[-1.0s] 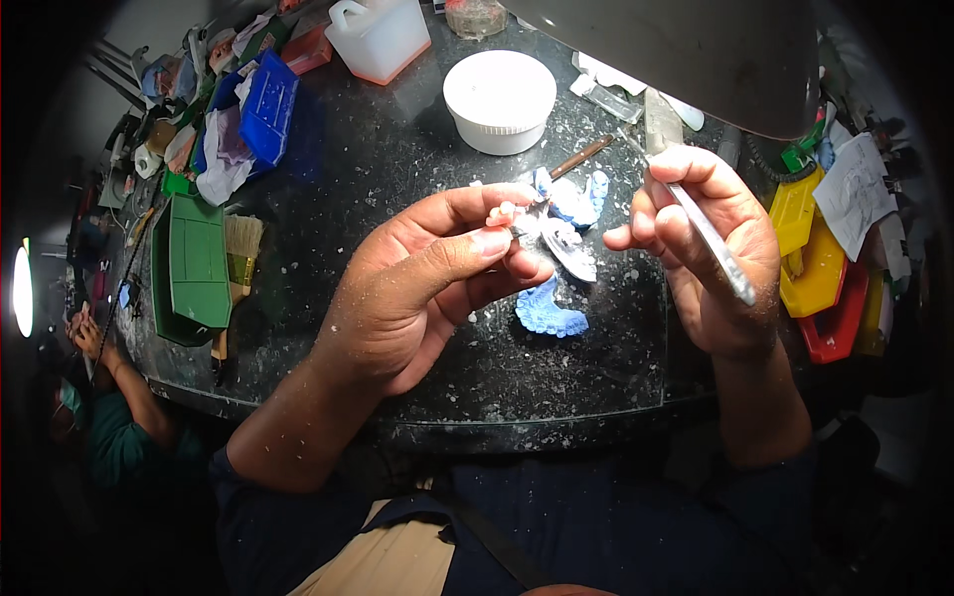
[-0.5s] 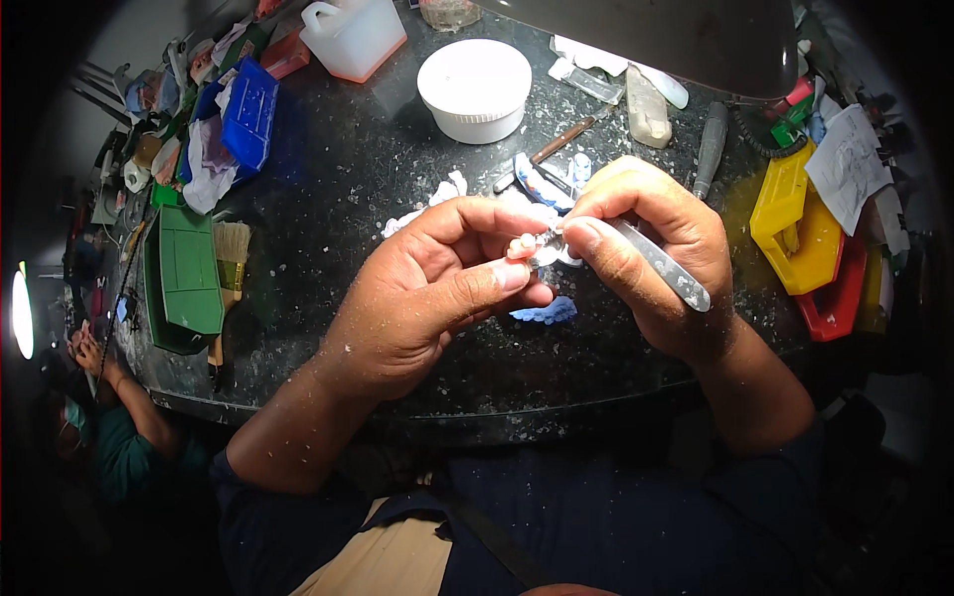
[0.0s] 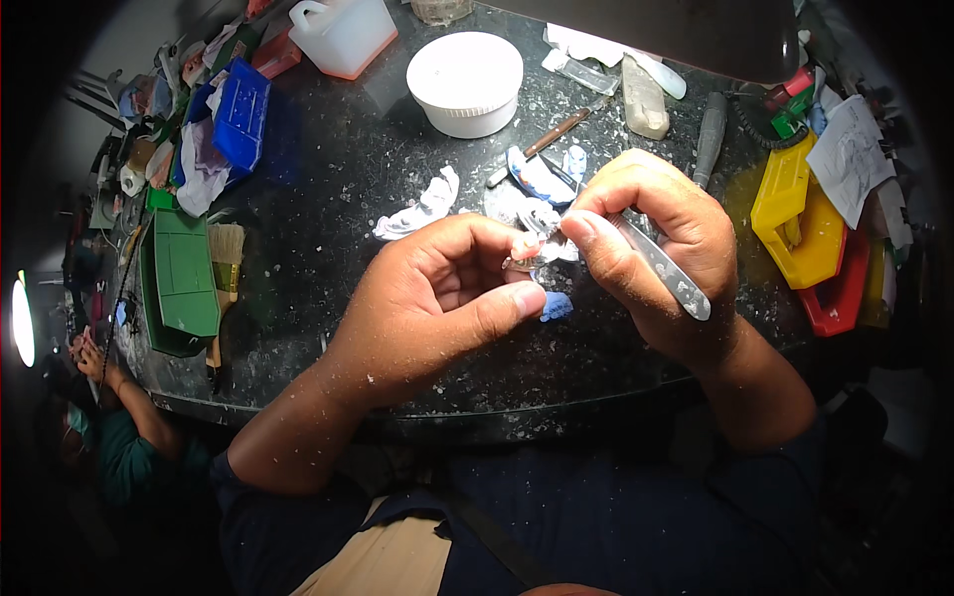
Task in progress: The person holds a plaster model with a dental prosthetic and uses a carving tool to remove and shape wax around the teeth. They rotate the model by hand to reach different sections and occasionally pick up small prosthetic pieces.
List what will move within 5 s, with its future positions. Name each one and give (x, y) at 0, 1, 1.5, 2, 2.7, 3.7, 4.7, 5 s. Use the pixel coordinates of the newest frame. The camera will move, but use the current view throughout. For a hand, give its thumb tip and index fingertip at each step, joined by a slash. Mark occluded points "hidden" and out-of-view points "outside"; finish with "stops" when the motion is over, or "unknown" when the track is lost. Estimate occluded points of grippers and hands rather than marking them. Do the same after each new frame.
small partial denture with pink gum and metal frame: (526, 252) (491, 215) (489, 214) stops
flat-handled steel carving tool: (648, 255) (631, 310) (624, 306) (623, 319) (628, 301) (632, 298) stops
left hand: (527, 290)/(535, 245) (453, 220)/(504, 233) (451, 224)/(502, 234) unknown
right hand: (582, 227)/(593, 225) (588, 274)/(597, 269) (585, 271)/(597, 264) (576, 287)/(591, 277) (595, 267)/(606, 259) (598, 268)/(608, 261) (592, 274)/(607, 257) (597, 262)/(608, 254)

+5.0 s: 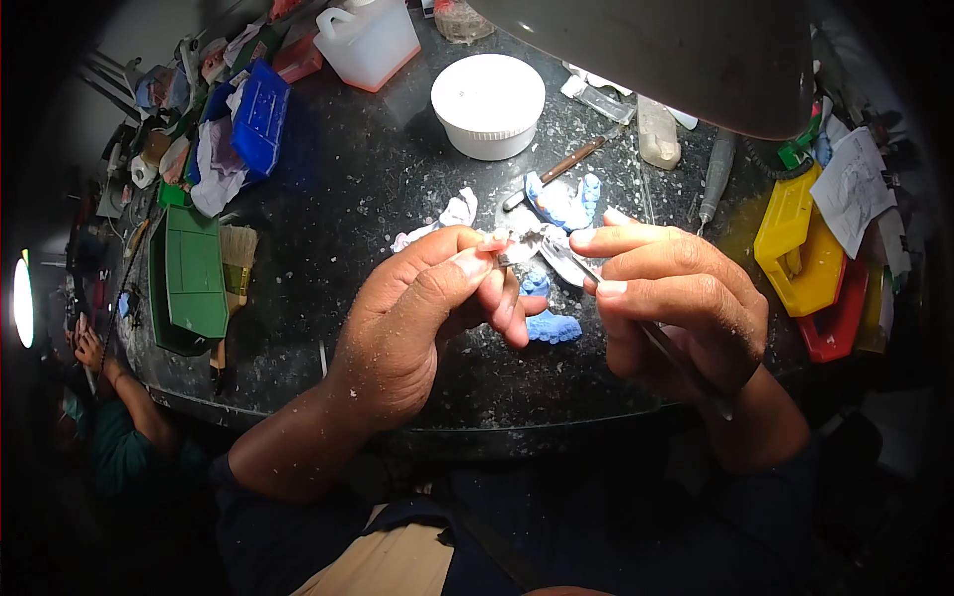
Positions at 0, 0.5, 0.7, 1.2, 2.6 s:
small partial denture with pink gum and metal frame: (504, 243) (504, 246) (503, 247) (505, 245) (530, 272)
flat-handled steel carving tool: (641, 320) (660, 301) stops
right hand: (608, 289)/(619, 283) (608, 288)/(619, 277) (609, 288)/(620, 276) (608, 287)/(622, 272) (589, 269)/(595, 264)

